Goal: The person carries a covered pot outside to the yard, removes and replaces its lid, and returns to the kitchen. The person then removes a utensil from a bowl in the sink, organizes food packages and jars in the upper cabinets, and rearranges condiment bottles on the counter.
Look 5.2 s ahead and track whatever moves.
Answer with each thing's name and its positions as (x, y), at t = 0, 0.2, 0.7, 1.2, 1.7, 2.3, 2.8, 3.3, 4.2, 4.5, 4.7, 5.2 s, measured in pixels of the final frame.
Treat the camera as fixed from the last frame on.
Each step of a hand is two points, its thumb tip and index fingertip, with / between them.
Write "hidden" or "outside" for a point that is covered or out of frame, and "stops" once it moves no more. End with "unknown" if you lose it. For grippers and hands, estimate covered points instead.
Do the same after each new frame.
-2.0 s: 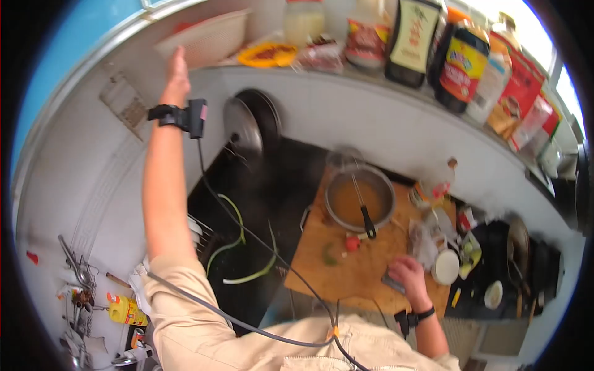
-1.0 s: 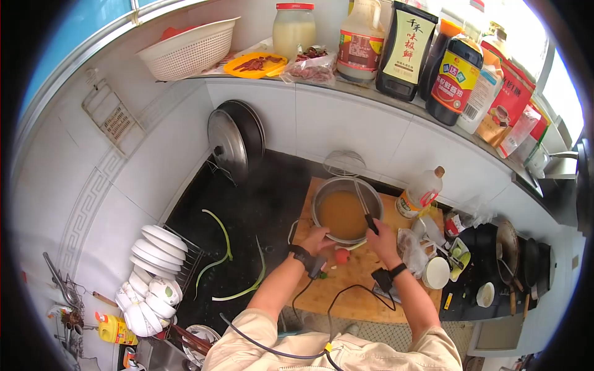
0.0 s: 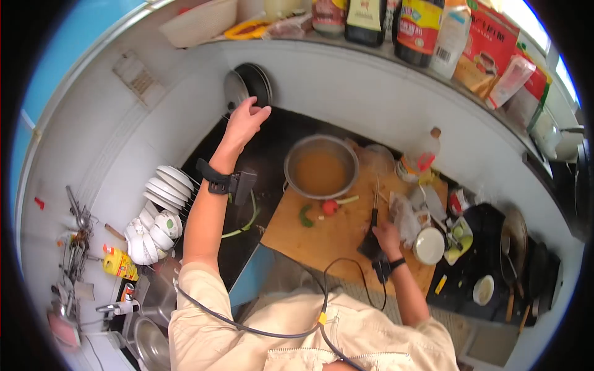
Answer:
clear bag of dried chilies: (288, 28) (288, 28) (298, 21) (288, 20) outside (95, 132) (61, 243) (59, 218) hidden hidden hidden hidden
left hand: (269, 106)/(256, 98) (276, 51)/(254, 36) (301, 26)/(283, 20) (278, 14)/(269, 12) outside (72, 156)/(74, 138) (51, 266)/(47, 257) (48, 241)/(44, 234) unknown
right hand: (376, 226)/(381, 228) (381, 232)/(383, 230) (380, 241)/(382, 233) (364, 228)/(366, 220) (355, 223)/(356, 215) (111, 113)/(100, 95) (69, 125)/(68, 125) (56, 109)/(51, 107) (141, 3)/outside outside outside (98, 41)/(93, 28)

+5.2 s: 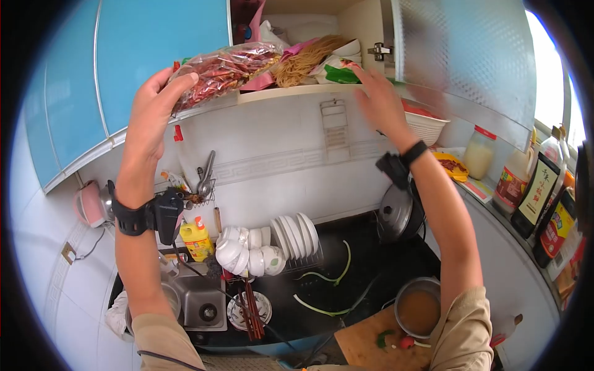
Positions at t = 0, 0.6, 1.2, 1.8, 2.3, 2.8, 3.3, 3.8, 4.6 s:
clear bag of dried chilies: (226, 70) (226, 73) (324, 36) (346, 71) stops
yellow dish of chilies: (452, 167) (452, 167) (452, 167) (452, 167) (452, 167) (447, 164) (443, 167) (407, 153) (357, 52)
green and white food packet: (340, 71) (303, 61) (301, 69) stops
left hand: (194, 71)/(196, 68) (195, 74)/(190, 68) (307, 29)/(294, 32) (336, 69)/(322, 63) (344, 62)/(326, 62) (383, 72)/(369, 56) (337, 102)/(331, 90) (380, 158)/(393, 142) (336, 52)/(332, 47)
right hand: (360, 88)/(360, 69) (272, 71)/(284, 69) (295, 98)/(299, 96) (383, 213)/(381, 205) (409, 228)/(409, 224) (458, 173)/(457, 170) (455, 176)/(457, 171) (429, 172)/(431, 166) (431, 219)/(426, 218)

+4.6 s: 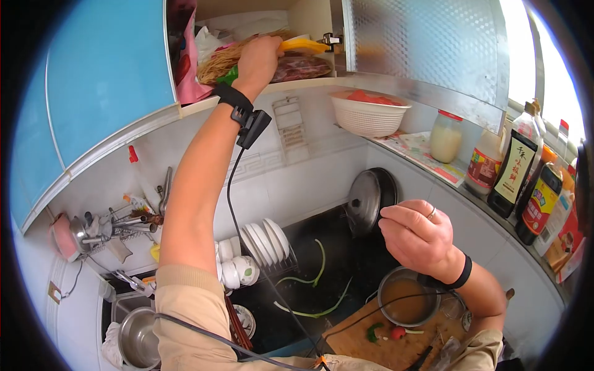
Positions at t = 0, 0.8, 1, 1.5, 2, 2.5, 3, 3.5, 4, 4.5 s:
yellow dish of chilies: (303, 45) (295, 54) (297, 54) (280, 12) (251, 28) (255, 33) stops
glass jar with red lid: (445, 136) (445, 136) (445, 136) (445, 136) (445, 136) (445, 136) (445, 136) (445, 136) (448, 136) (458, 139)
left hand: (279, 48)/(276, 43) (271, 54)/(277, 42) (271, 56)/(277, 46) (253, 15)/(255, 6) (233, 27)/(232, 27) (239, 33)/(237, 26) (369, 87)/(359, 87) (459, 147)/(433, 125) (460, 145)/(437, 124) (471, 143)/(450, 124)
right hand: (397, 220)/(390, 222) (407, 229)/(403, 230) (414, 234)/(410, 235) (420, 237)/(416, 237) (411, 233)/(407, 230) (409, 251)/(405, 246) (421, 277)/(417, 267) (462, 298)/(462, 289) (463, 299)/(464, 288) (454, 296)/(455, 286)

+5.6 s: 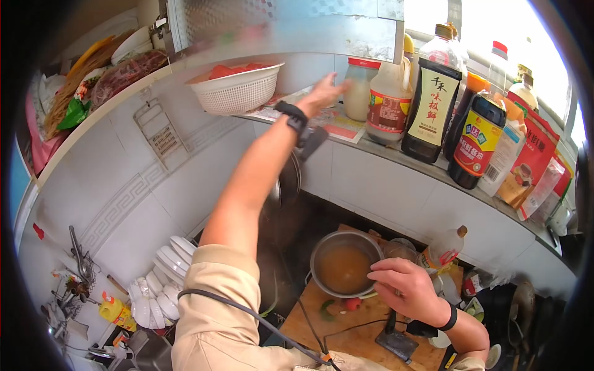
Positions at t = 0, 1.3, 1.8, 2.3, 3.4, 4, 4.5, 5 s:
small flat plastic packet: (299, 96) (314, 99) (307, 73) (375, 25) hidden hidden hidden hidden
cooking wine jug with red label: (389, 98) (389, 98) (389, 98) (389, 98) (395, 96) (406, 96) (396, 120) (396, 120)
left hand: (350, 88)/(333, 73) (302, 95)/(296, 95) (294, 48)/(296, 48) (347, 13)/(343, 11) (408, 123)/(386, 102) (406, 120)/(384, 102) (370, 106)/(352, 98) (358, 100)/(351, 103)
right hand: (381, 285)/(378, 275) (380, 290)/(376, 283) (390, 292)/(387, 285) (413, 301)/(411, 294) (490, 230)/(502, 206) (480, 198)/(489, 171) (476, 258)/(483, 233) (414, 287)/(413, 271)

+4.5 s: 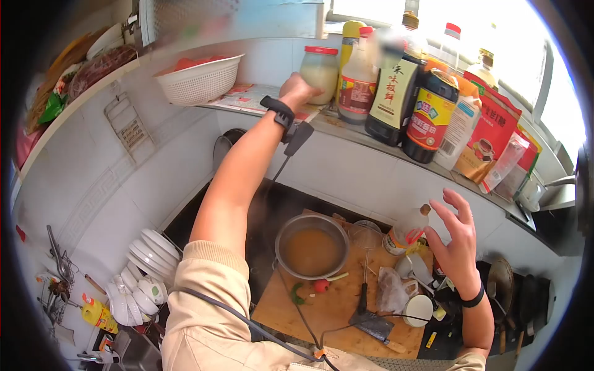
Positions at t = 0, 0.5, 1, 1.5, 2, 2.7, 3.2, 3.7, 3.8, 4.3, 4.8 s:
steel bowl of broth: (312, 247) (312, 247) (311, 247) (289, 233) (218, 110) (240, 96) (230, 99) (232, 94) (232, 94) (229, 93) (240, 93)
glass jar with red lid: (318, 75) (306, 73) (306, 73) (306, 73) (306, 73) (306, 73) (306, 73) (313, 75) (315, 76) (313, 69) (290, 55)
left hand: (323, 89)/(308, 83) (309, 83)/(305, 87) (203, 236)/(212, 213) (169, 294)/(177, 284) (157, 306)/(166, 296) (154, 306)/(161, 298) (207, 152)/(206, 139) (232, 117)/(208, 106) (232, 117)/(205, 104) (233, 114)/(197, 103) (239, 112)/(199, 102)
right hand: (433, 226)/(437, 200) (373, 259)/(370, 243) (338, 261)/(334, 261) (333, 250)/(326, 248) (289, 95)/(281, 107) (292, 83)/(289, 98) (314, 56)/(317, 59) (302, 47)/(316, 43) (302, 51)/(316, 47) (302, 53)/(324, 51) (285, 37)/(302, 25)

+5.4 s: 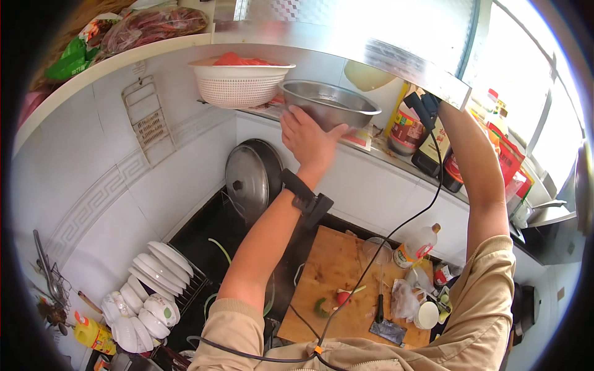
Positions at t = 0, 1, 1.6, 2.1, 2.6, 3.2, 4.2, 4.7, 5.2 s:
glass jar with red lid: (368, 71) (408, 198) outside outside hidden hidden hidden hidden hidden
left hand: (340, 126)/(291, 105) (338, 207)/(280, 155) unknown
right hand: (394, 42)/(394, 35) (434, 139)/(413, 140) (430, 352)/(409, 306) outside unknown

